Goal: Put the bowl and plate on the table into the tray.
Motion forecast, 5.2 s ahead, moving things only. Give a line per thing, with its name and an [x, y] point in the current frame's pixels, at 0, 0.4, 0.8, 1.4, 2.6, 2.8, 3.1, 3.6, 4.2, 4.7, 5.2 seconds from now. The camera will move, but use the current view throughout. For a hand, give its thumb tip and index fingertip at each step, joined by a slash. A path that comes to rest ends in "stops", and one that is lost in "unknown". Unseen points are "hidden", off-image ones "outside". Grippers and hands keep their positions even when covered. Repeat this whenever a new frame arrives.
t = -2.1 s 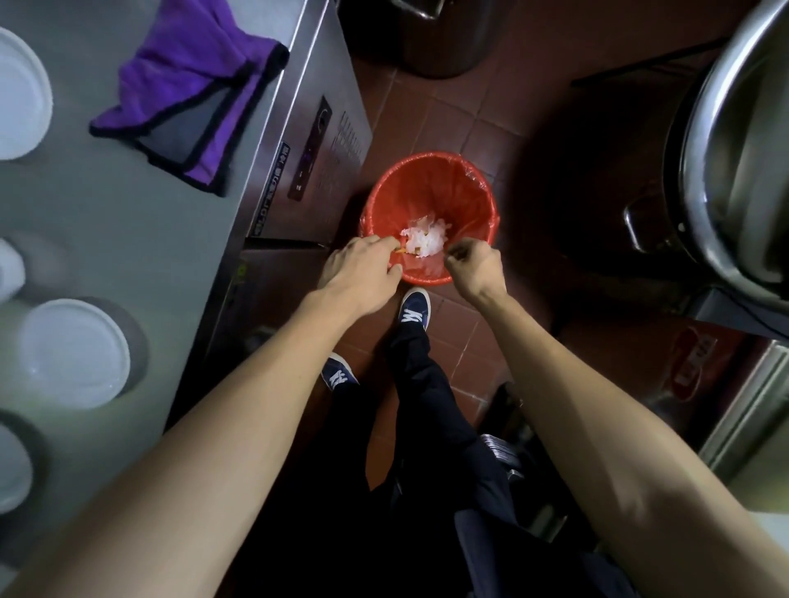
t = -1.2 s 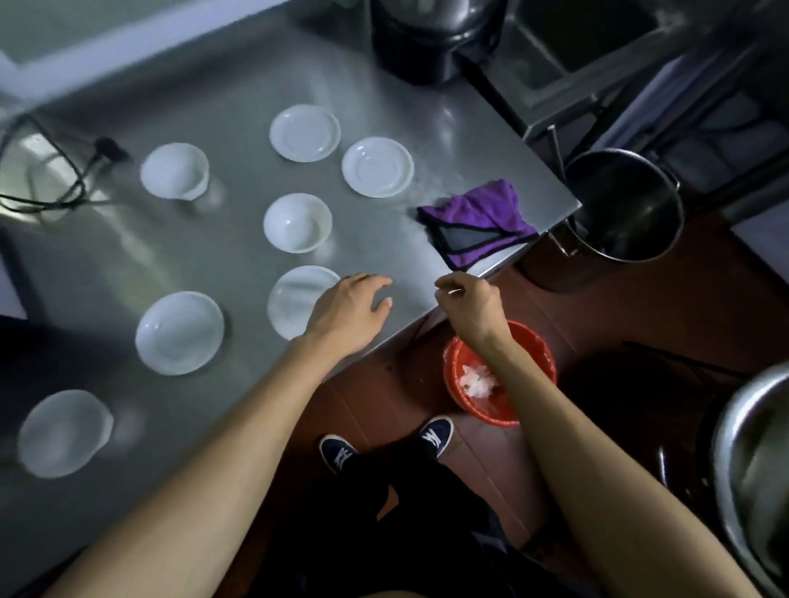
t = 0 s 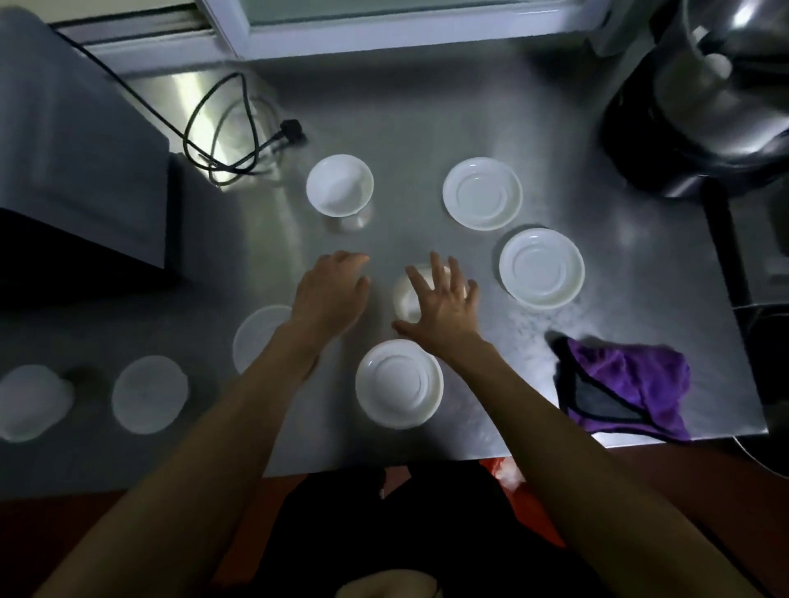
small white bowl: [420, 295] [417, 277] [404, 257] [402, 250] [217, 388] [127, 439] outside outside outside outside outside
small white bowl: [339, 186] [339, 186] [351, 189] [335, 213] [144, 443] [63, 499] outside outside outside outside outside
left hand: [362, 278]/[361, 257] [356, 238]/[356, 214] [362, 206]/[355, 164] [350, 236]/[340, 183] [163, 471]/[102, 425] [66, 535]/[9, 496] outside outside outside outside outside
right hand: [391, 322]/[411, 264] [383, 301]/[405, 246] [367, 273]/[395, 224] [360, 268]/[385, 218] [194, 442]/[175, 377] [110, 499]/[73, 438] outside outside outside outside outside

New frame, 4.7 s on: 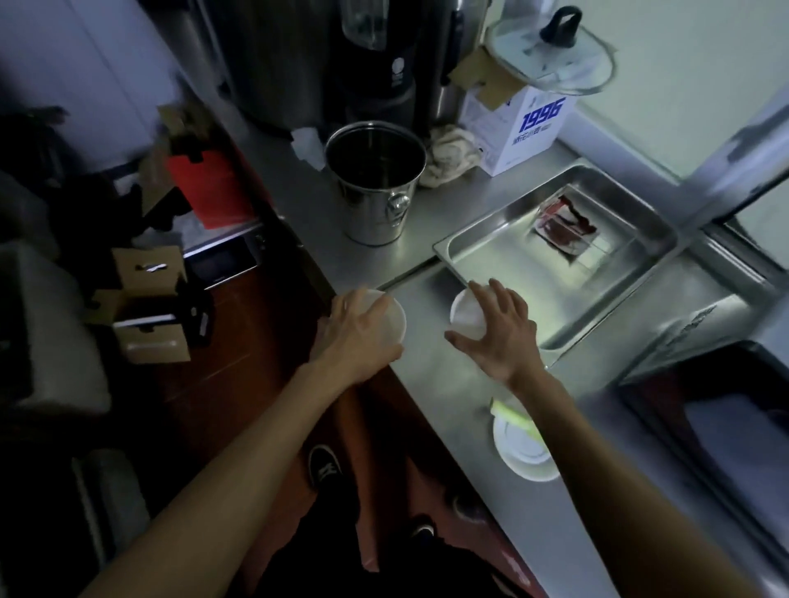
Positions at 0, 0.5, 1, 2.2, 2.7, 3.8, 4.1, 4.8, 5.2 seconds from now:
small white bowl: [476, 314] [508, 279] [548, 270] [527, 227] hidden hidden hidden hidden hidden
small white bowl: [377, 318] [422, 261] [491, 229] [502, 197] [543, 225] stops
left hand: [401, 346]/[390, 297] [435, 291]/[438, 249] [502, 256]/[508, 215] [512, 220]/[518, 185] [548, 251]/[560, 217] [548, 250]/[556, 230] [548, 249]/[560, 228] [541, 242]/[550, 224] [535, 267]/[549, 250]
right hand: [448, 333]/[475, 282] [478, 290]/[519, 255] [518, 274]/[556, 251] [503, 233]/[531, 214] [565, 262]/[583, 245] [564, 259]/[584, 244] [565, 252]/[586, 238] [564, 258]/[584, 243] [553, 303]/[572, 289]

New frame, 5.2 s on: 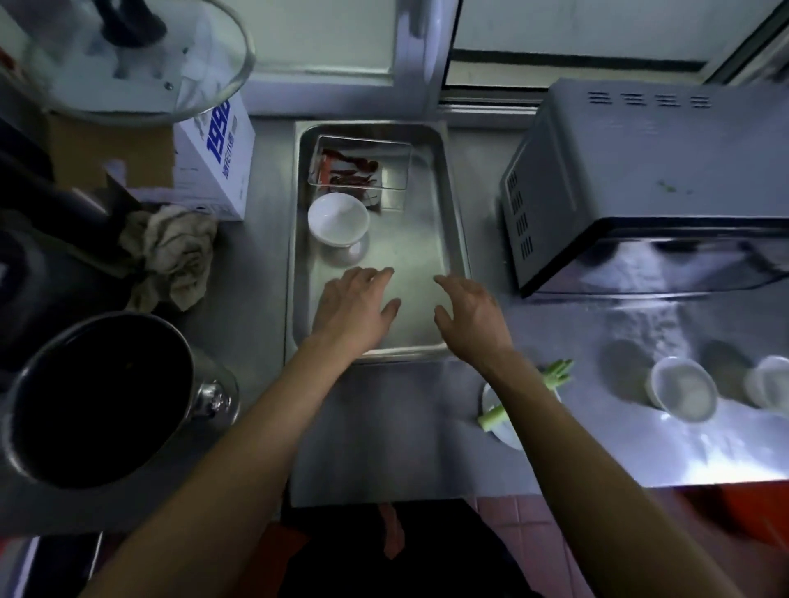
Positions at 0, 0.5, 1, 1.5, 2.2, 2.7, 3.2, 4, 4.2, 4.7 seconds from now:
small white bowl: [682, 388] [682, 388] [682, 388] [682, 388] [682, 388] [694, 380] [698, 386] [578, 483] [526, 512] [439, 493]
small white bowl: [771, 383] [771, 383] [771, 383] [771, 383] [771, 383] [772, 385] [749, 375] [622, 414] [581, 438] [511, 411]
left hand: [396, 299]/[387, 267] [533, 367]/[534, 325] [741, 487]/[742, 450] [755, 487]/[757, 444] [714, 421]/[713, 358] [727, 414]/[720, 359] [739, 413]/[715, 360] [630, 502]/[583, 446] [577, 532]/[531, 478] [493, 506]/[444, 457]
right hand: [441, 313]/[438, 281] [579, 409]/[588, 373] [787, 545]/outside outside [784, 431]/outside [765, 407]/[784, 364] [757, 399]/[756, 347] [638, 466]/[618, 401] [591, 493]/[570, 426] [515, 470]/[496, 400]

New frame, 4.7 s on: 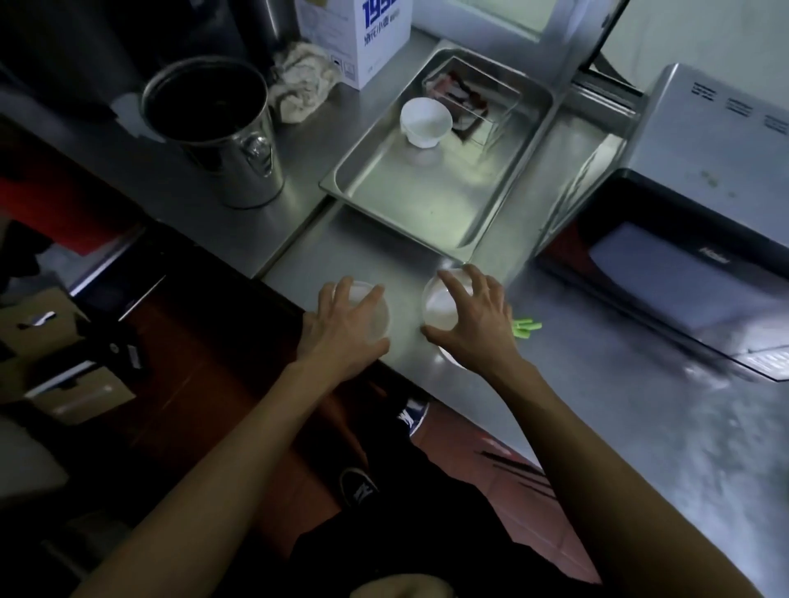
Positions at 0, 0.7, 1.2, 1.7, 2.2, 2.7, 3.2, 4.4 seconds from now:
small white bowl: [359, 312] [396, 194] [419, 129] [434, 113] [429, 125] [427, 123] hidden hidden
small white bowl: [452, 301] [477, 211] [470, 174] [475, 159] [474, 159] [474, 142] [424, 113] [425, 125]
left hand: [388, 340]/[378, 284] [420, 217]/[415, 167] [434, 151]/[437, 108] [448, 134]/[451, 92] [445, 145]/[445, 110] [436, 139]/[438, 110] [387, 110]/[388, 104] [422, 150]/[427, 127]
right hand: [423, 329]/[443, 271] [445, 226]/[473, 179] [437, 181]/[474, 142] [443, 158]/[483, 126] [446, 159]/[484, 129] [444, 141]/[480, 113] [401, 119]/[427, 86] [445, 163]/[460, 142]

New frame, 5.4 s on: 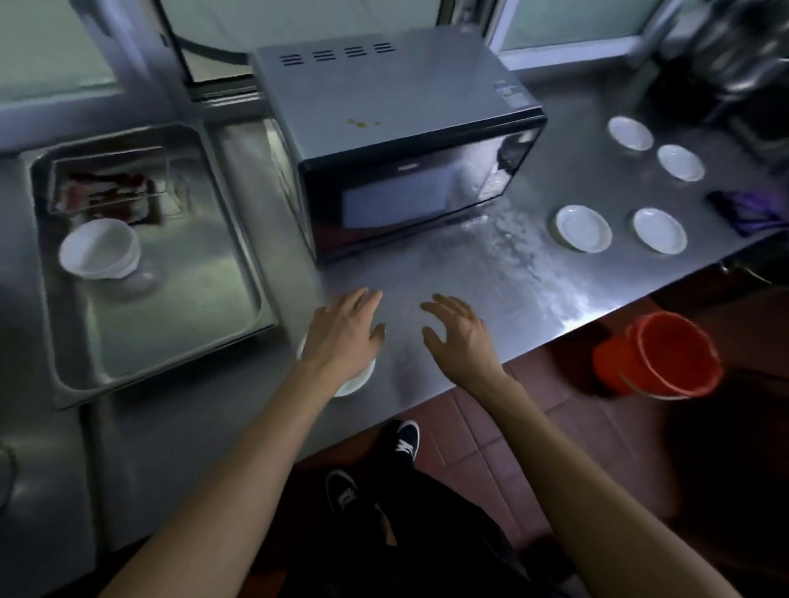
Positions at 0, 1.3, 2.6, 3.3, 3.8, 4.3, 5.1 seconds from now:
small white plate: [583, 228] [583, 228] [583, 225] [597, 225] [586, 236] [550, 306] [462, 475]
small white plate: [660, 231] [660, 231] [660, 231] [653, 225] [635, 217] [598, 259] [501, 372]
left hand: [380, 325]/[374, 287] [667, 326]/[666, 298] [614, 245]/[591, 203] [633, 240]/[605, 205] [623, 245]/[591, 210] [592, 302]/[546, 273] [509, 442]/[441, 439]
right hand: [426, 330]/[424, 305] [704, 350]/[711, 327] [645, 249]/[647, 218] [642, 240]/[635, 210] [629, 238]/[616, 201] [600, 292]/[574, 246] [513, 420]/[463, 370]

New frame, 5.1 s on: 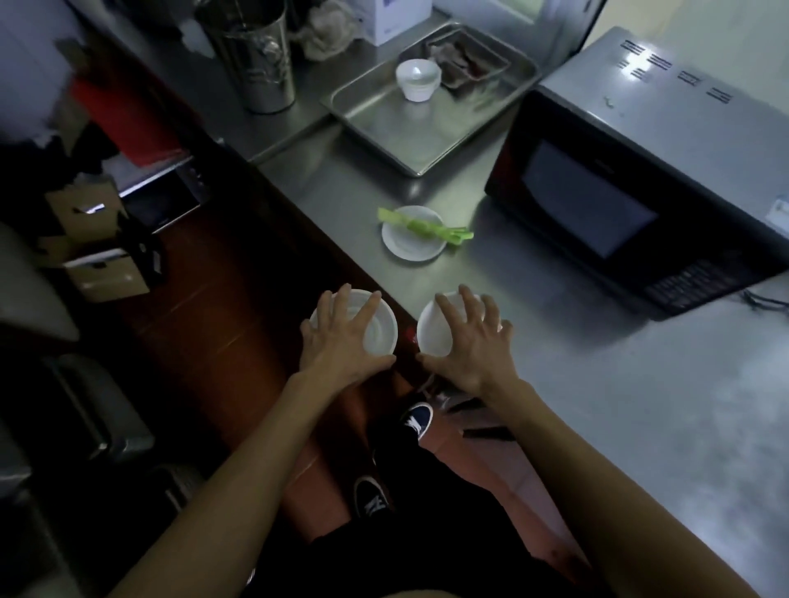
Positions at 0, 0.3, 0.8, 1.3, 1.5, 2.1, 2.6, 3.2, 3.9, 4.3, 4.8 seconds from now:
small white plate: [356, 328] [352, 252] [383, 169] [394, 101] [398, 90] [406, 110] [406, 102] hidden hidden hidden hidden
small white plate: [456, 329] [443, 260] [462, 190] [448, 152] [452, 144] [446, 148] [441, 131] [405, 130] [420, 134] stops
left hand: [397, 358]/[376, 288] [385, 289]/[367, 229] [407, 211]/[396, 152] [411, 143]/[412, 94] [414, 133]/[420, 87] [418, 152]/[433, 119] [416, 143]/[428, 114] [371, 103]/[381, 89] [379, 114]/[388, 104] [389, 110]/[396, 101] [423, 157]/[430, 149]
right hand: [418, 357]/[442, 294] [408, 283]/[432, 230] [426, 206]/[453, 162] [414, 163]/[447, 127] [417, 147]/[455, 118] [411, 143]/[450, 123] [407, 128]/[446, 107] [376, 131]/[407, 110] [390, 133]/[422, 112] [410, 120]/[431, 105] [450, 179]/[470, 170]

